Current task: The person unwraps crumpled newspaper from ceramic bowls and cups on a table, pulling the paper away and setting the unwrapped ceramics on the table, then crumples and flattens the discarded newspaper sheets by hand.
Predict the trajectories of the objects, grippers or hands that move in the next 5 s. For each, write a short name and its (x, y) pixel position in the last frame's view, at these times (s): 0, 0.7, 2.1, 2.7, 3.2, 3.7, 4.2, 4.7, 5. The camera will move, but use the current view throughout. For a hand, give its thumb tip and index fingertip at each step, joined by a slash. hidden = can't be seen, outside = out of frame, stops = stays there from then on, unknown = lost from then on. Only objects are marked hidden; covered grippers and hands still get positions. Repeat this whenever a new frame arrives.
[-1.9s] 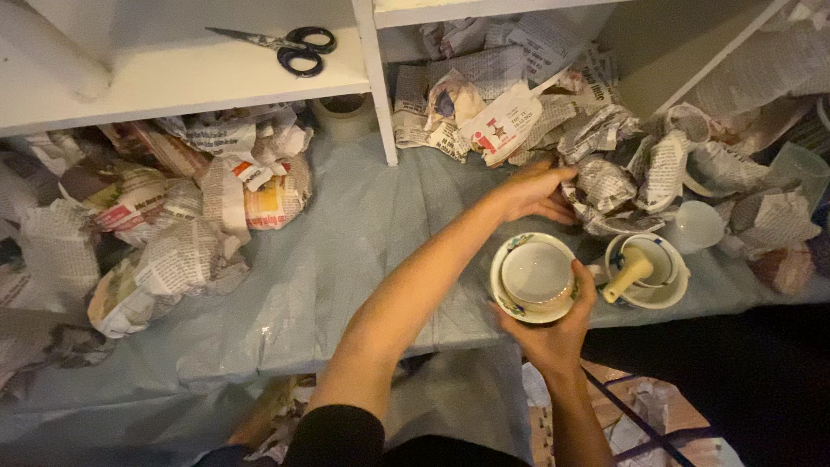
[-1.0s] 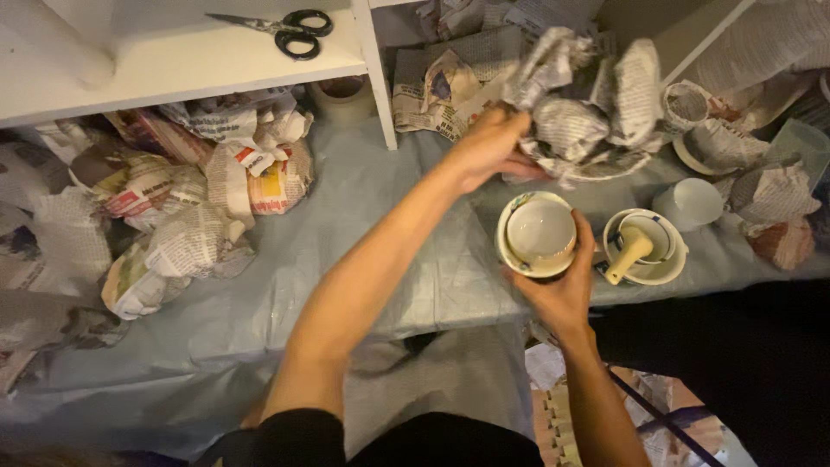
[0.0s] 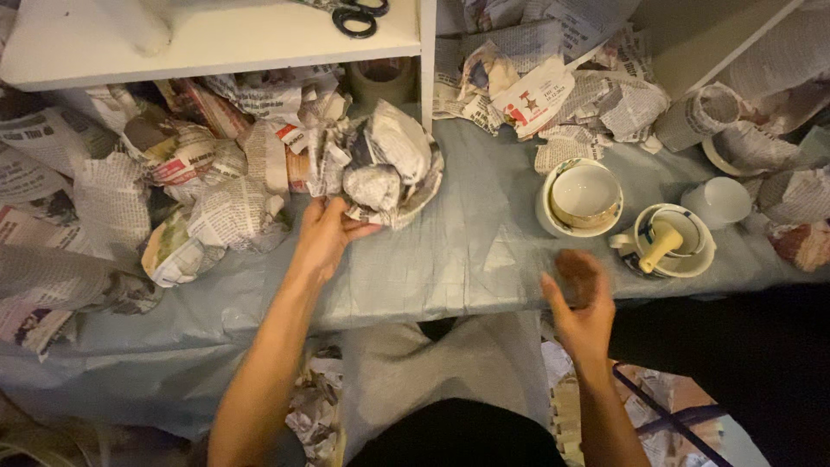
stack of ceramic bowls: (581, 198) (584, 194) (632, 144) stops
large newspaper-wrapped bowl holding wrapped items: (380, 179) (376, 160) (377, 153) stops
newspaper wrapping sheet with black-and-white photos: (399, 140) (395, 123) (406, 116) (401, 124) (416, 124) (467, 187) (461, 254) (475, 247) (494, 242)
small dish wrapped in red-printed newspaper: (329, 156) (323, 141) stops
left hand: (343, 194)/(354, 186) (342, 182)/(346, 171) (354, 182)/(375, 218) (377, 193)/(392, 218) (375, 191)/(392, 215) (397, 216)/(401, 224) (436, 266)/(432, 243) (443, 270)/(439, 246) (443, 270)/(439, 244)
right hand: (546, 279)/(575, 247) (553, 235)/(555, 207) (444, 174)/(464, 132) (390, 164)/(421, 97) (402, 148)/(413, 95) (491, 180)/(481, 170) (475, 265)/(486, 250) (509, 258)/(510, 252) (538, 251)/(545, 259)

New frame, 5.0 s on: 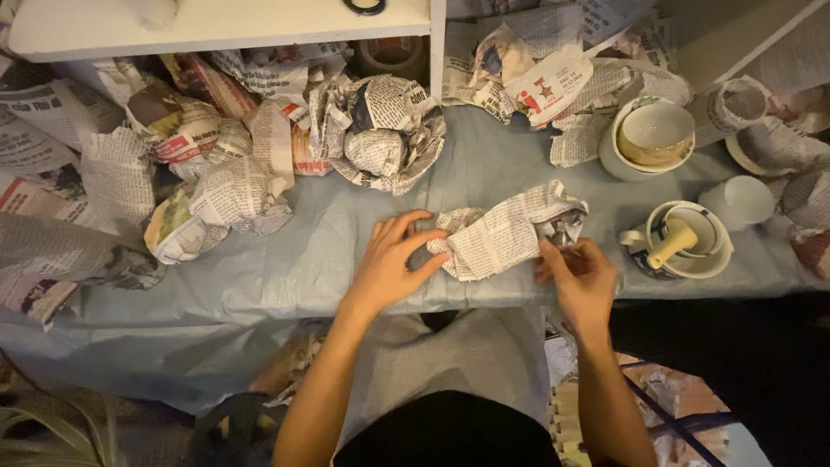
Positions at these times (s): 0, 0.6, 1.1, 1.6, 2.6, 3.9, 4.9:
newspaper wrapping sheet with black-and-white photos: (501, 235) (497, 247) (515, 267) (515, 270) (470, 273) (490, 270) (470, 268)
small white saucer with painted motif: hidden hidden hidden hidden hidden (473, 245) (483, 216)
left hand: (446, 260)/(444, 234) (440, 257)/(448, 229) (487, 293)/(484, 257) (454, 283)/(484, 240) (384, 284)/(378, 275) (360, 266)/(370, 244) (426, 246)/(431, 215)
right hand: (545, 246)/(552, 255) (552, 269)/(567, 266) (553, 283)/(562, 281) (555, 292)/(564, 294) (526, 296)/(515, 266) (552, 193)/(545, 183) (520, 246)/(516, 230)

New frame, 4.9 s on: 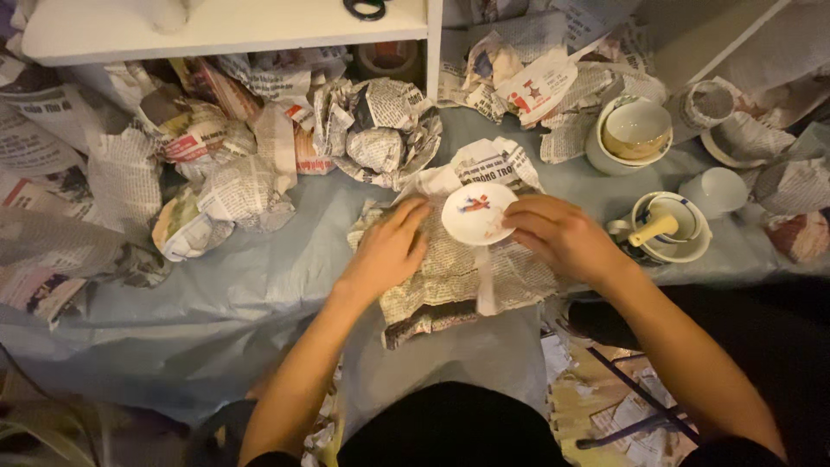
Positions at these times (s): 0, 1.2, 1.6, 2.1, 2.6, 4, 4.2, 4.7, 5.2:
newspaper wrapping sheet with black-and-white photos: (467, 263) (475, 248) (473, 244) (497, 249) (485, 269) (515, 226) (508, 230) (496, 257) (449, 284)
left hand: (424, 244)/(428, 214) (458, 253)/(445, 206) (444, 232)/(448, 204) (441, 230)/(447, 158) (388, 256)/(392, 238) (477, 207)/(461, 155) (458, 214)/(441, 153) (457, 354)/(471, 290) (385, 320)/(399, 311)
right hand: (515, 240)/(511, 224) (476, 122)/(499, 57) (461, 333)/(443, 299) (543, 317)/(521, 300) (562, 302)/(537, 288) (519, 339)/(519, 268) (537, 309)/(514, 270) (511, 343)/(490, 310) (553, 426)/(482, 313)

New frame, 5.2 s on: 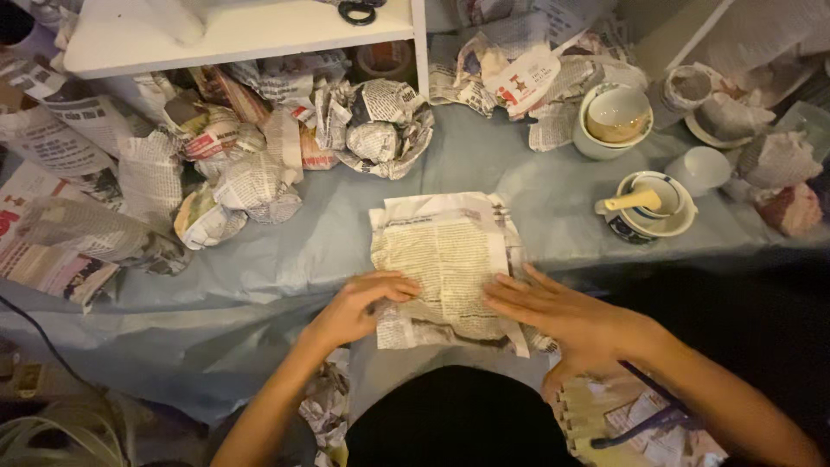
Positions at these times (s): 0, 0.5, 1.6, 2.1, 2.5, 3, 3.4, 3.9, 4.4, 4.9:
newspaper wrapping sheet with black-and-white photos: (449, 271) (436, 255) (422, 246) (415, 247) (423, 247) (422, 268) (420, 292) (404, 242) (400, 238) (403, 254)
left hand: (390, 309)/(402, 300) (377, 294)/(363, 290) (382, 269)/(367, 243) (417, 269)/(403, 225) (420, 296)/(411, 238) (393, 309)/(401, 302) (381, 325)/(395, 310) (380, 276)/(347, 255) (386, 278)/(389, 249) (375, 271)/(366, 254)
right hand: (553, 405)/(479, 296) (503, 284)/(506, 270) (475, 263)/(483, 234) (432, 262)/(438, 216) (460, 249)/(482, 196) (502, 257)/(490, 227) (470, 313)/(427, 291) (442, 267)/(446, 256) (409, 293)/(397, 247) (435, 259)/(431, 238)

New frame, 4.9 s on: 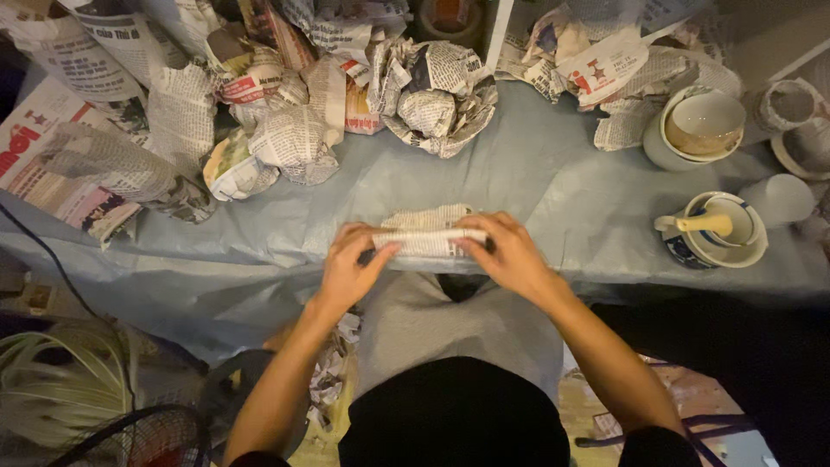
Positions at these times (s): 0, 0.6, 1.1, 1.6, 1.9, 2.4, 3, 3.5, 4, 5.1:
newspaper wrapping sheet with black-and-white photos: (428, 235) (428, 233) (438, 283) hidden hidden hidden hidden hidden hidden hidden
left hand: (396, 247)/(390, 228) (406, 242)/(413, 210) (390, 277)/(413, 253) (419, 260)/(423, 252) (416, 262)/(421, 251) (356, 233)/(347, 219) (295, 254)/(298, 251) (249, 306)/(249, 302) (283, 263)/(262, 253) (395, 91)/(376, 56)
right hand: (460, 245)/(459, 222) (428, 259)/(421, 213) (488, 293)/(467, 275) unknown

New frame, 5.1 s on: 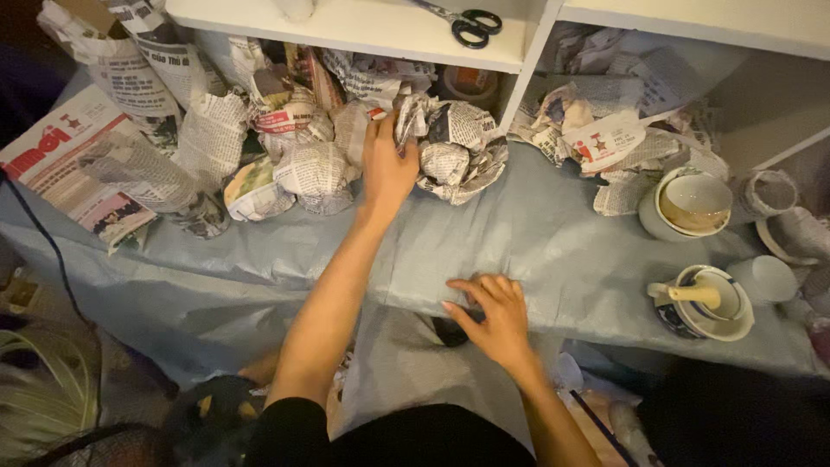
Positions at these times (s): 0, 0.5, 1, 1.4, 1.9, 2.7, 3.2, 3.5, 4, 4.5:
small dish wrapped in red-printed newspaper: (411, 121) (428, 209) (472, 268) (469, 268) (469, 287) (472, 287) (494, 290) (497, 280) (470, 283) (465, 278)
left hand: (410, 137)/(396, 105) (424, 230)/(410, 192) (440, 265)/(455, 245) (441, 261)/(453, 242) (445, 259)/(455, 243) (441, 269)/(452, 247) (449, 259)/(449, 232) (442, 264)/(469, 234) (389, 244)/(408, 248) (396, 251)/(378, 250)
right hand: (446, 305)/(451, 285) (458, 307)/(468, 281) (468, 296)/(494, 254) (489, 310)/(501, 300) (503, 340)/(496, 327) (513, 301)/(515, 294) (550, 272)/(562, 270) (541, 272)/(555, 269) stops

